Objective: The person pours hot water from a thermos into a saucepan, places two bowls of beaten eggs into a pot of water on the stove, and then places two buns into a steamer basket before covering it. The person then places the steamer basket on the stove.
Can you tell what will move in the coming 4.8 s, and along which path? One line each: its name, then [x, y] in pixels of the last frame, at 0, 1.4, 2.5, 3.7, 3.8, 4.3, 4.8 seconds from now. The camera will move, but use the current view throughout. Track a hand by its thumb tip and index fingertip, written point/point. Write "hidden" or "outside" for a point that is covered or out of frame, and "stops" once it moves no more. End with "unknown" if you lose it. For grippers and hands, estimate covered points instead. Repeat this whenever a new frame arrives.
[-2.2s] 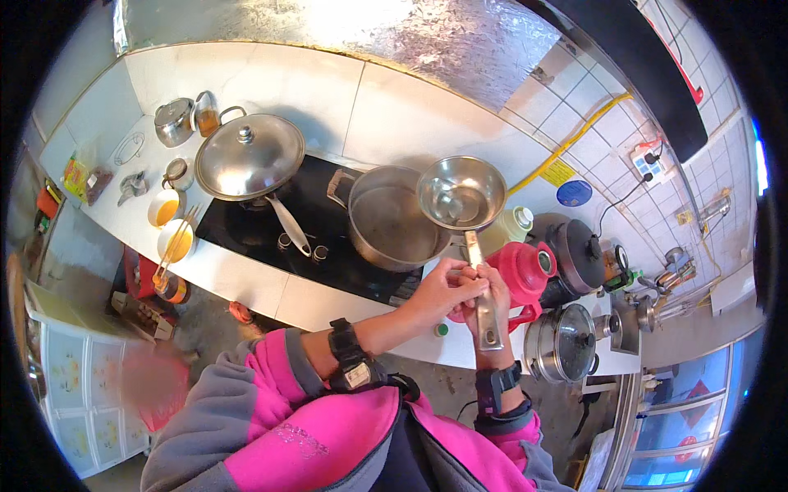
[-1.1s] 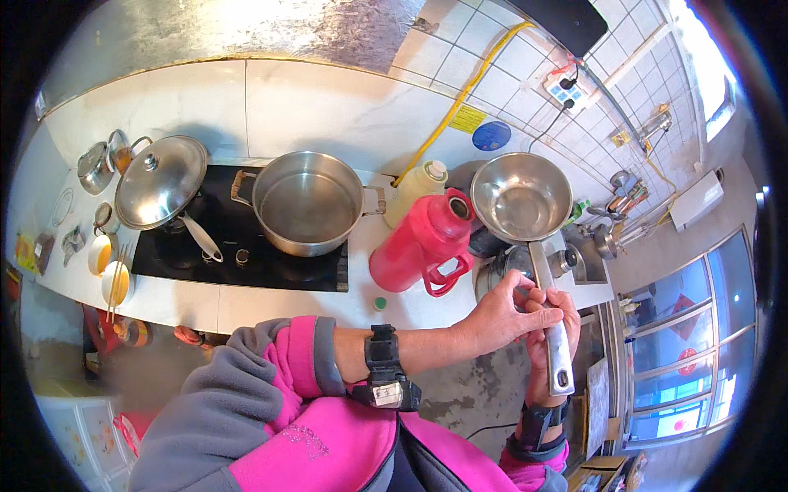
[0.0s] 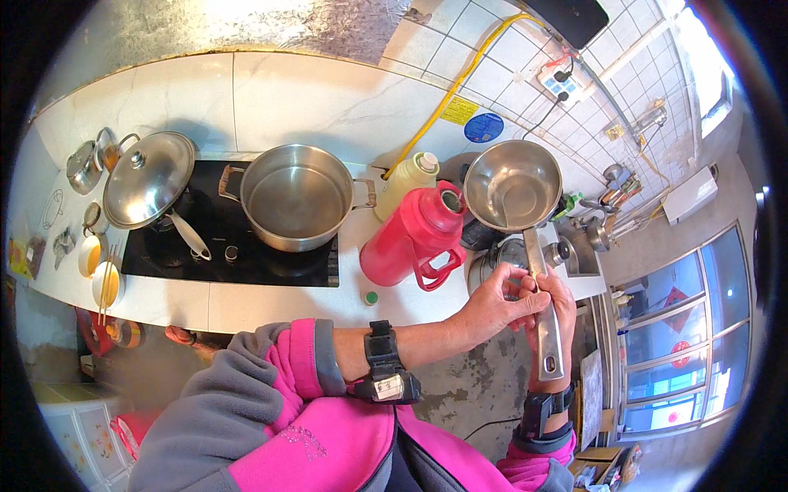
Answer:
long-handled steel ladle saucepan: [515, 196] [516, 174] [493, 165] [327, 191] [326, 190] [309, 190] [283, 192]
left hand: [546, 294]/[530, 283] [534, 290]/[528, 271] [489, 308]/[494, 277] [334, 261]/[343, 253] [333, 260]/[342, 252] [313, 257]/[320, 249] [305, 246]/[306, 244]
right hand: [546, 275]/[535, 269] [537, 269]/[530, 246] [494, 288]/[506, 247] [337, 249]/[336, 237] [337, 250]/[336, 239] [317, 248]/[316, 237] [311, 243]/[307, 247]

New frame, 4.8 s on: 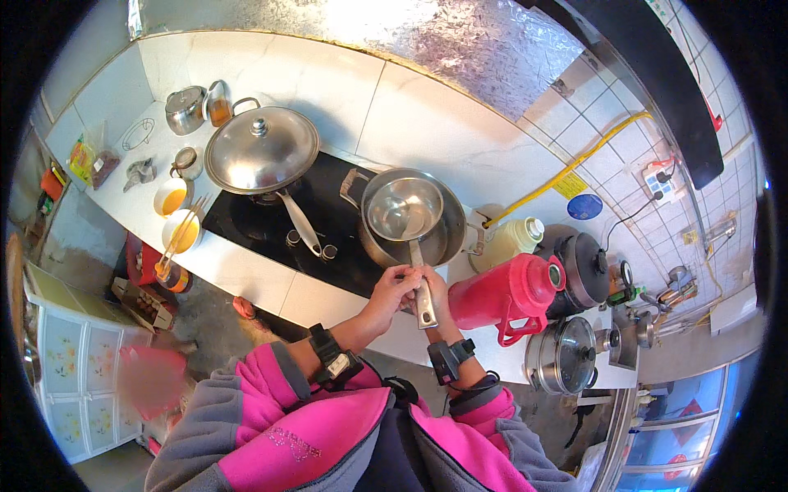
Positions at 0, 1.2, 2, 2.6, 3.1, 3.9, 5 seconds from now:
long-handled steel ladle saucepan: [406, 215] [601, 281] [608, 292] [610, 286] [617, 277] [620, 268] [603, 260]
left hand: [416, 274]/[413, 270] [599, 376]/[590, 355] [601, 379]/[597, 365] [602, 373]/[600, 362] [605, 368]/[605, 359] [598, 366]/[603, 351] [568, 371]/[577, 353]
right hand: [417, 271]/[412, 274] [606, 358]/[599, 359] [612, 365]/[606, 363] [613, 361]/[608, 352] [617, 357]/[613, 348] [613, 352]/[613, 332] [579, 358]/[594, 328]

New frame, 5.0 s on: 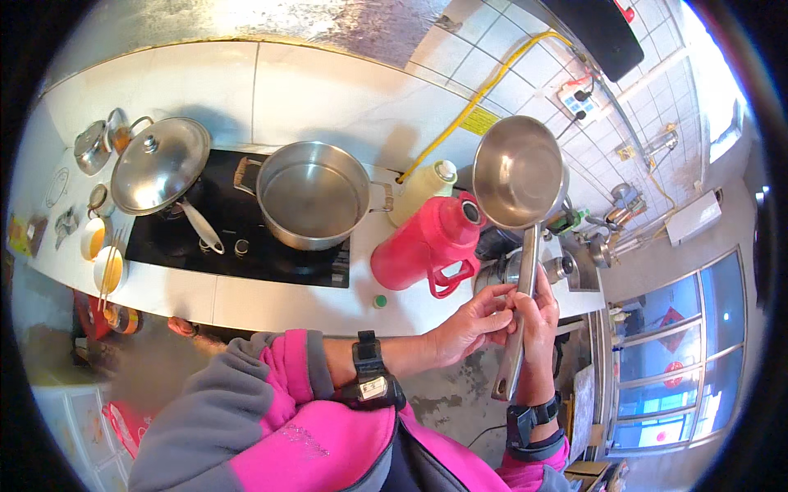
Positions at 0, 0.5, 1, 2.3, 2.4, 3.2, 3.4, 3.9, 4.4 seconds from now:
long-handled steel ladle saucepan: [520, 183] [407, 170] [351, 187] [325, 185] [320, 186] [326, 175] [356, 165] [476, 169] [530, 207]
left hand: [509, 312]/[517, 289] [416, 281]/[420, 262] [357, 264]/[364, 257] [325, 257]/[334, 251] [321, 256]/[329, 250] [350, 242]/[346, 240] [383, 241]/[374, 238] [504, 267]/[485, 254] [553, 299]/[534, 285]
right hand: [519, 294]/[529, 259] [423, 267]/[426, 232] [361, 251]/[361, 240] [331, 242]/[331, 237] [328, 242]/[327, 238] [359, 230]/[357, 246] [392, 227]/[389, 243] [511, 246]/[505, 258] [559, 281]/[552, 294]

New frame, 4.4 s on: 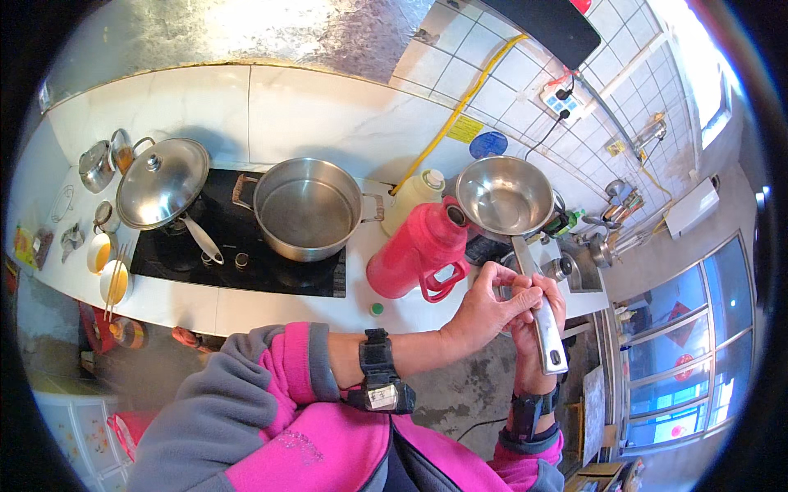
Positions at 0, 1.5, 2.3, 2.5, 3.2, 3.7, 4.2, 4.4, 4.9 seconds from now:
long-handled steel ladle saucepan: [507, 204] [514, 201] [521, 191] [521, 188] [514, 184] [503, 186] [474, 167] [413, 173] [341, 196]
left hand: [536, 291]/[518, 280] [537, 296]/[526, 288] [539, 295]/[531, 286] [537, 295]/[531, 286] [523, 302]/[522, 286] [503, 310]/[507, 293] [475, 298]/[478, 278] [426, 286]/[427, 271] [349, 270]/[352, 263]
right hand: [542, 274]/[536, 288] [546, 282]/[531, 273] [547, 279]/[538, 264] [547, 279]/[537, 260] [531, 283]/[530, 255] [509, 292]/[523, 257] [481, 279]/[493, 243] [429, 273]/[437, 237] [352, 260]/[355, 243]

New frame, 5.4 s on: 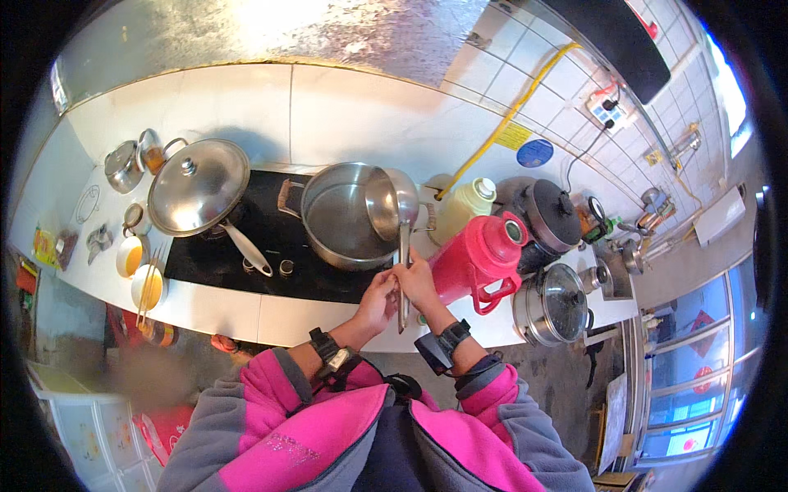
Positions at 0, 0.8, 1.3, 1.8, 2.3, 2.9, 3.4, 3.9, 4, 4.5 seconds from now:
long-handled steel ladle saucepan: [393, 209] [345, 215] [368, 204] [483, 181] [575, 225] [575, 230] [572, 225] [575, 220] [575, 219] [574, 213]
left hand: [390, 276]/[396, 272] [365, 278]/[367, 277] [393, 271]/[389, 268] [504, 276]/[492, 267] [587, 317]/[572, 307] [584, 318]/[575, 314] [579, 314]/[572, 311] [578, 315]/[573, 311] stops
right hand: [397, 267]/[402, 248] [369, 266]/[367, 262] [402, 257]/[403, 274] [516, 260]/[509, 272] [593, 304]/[587, 301] [590, 309]/[581, 303] [586, 303]/[576, 297] [589, 302]/[580, 290] [589, 303]/[580, 286] [583, 303]/[581, 277]

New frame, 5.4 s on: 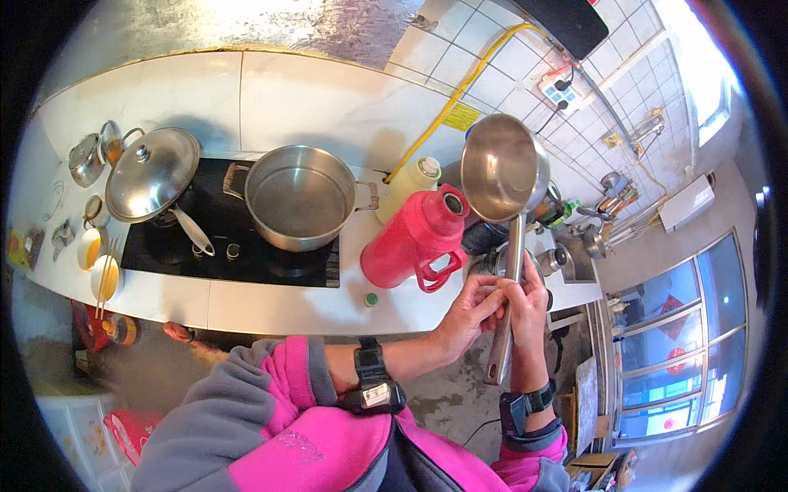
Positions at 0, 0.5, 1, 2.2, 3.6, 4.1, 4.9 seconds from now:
long-handled steel ladle saucepan: [507, 180] [508, 178] [525, 231] [479, 291] [442, 262] [432, 255] [443, 253]
left hand: [498, 291]/[502, 281] [489, 290]/[483, 279] [481, 314]/[477, 305] [445, 358]/[439, 351] [433, 329]/[428, 316] [430, 319]/[426, 314] [358, 308]/[344, 298]
right hand: [507, 281]/[517, 248] [497, 278]/[501, 253] [489, 307]/[494, 287] [449, 348]/[450, 338] [431, 317]/[428, 309] [424, 311]/[429, 300] [369, 313]/[371, 296]

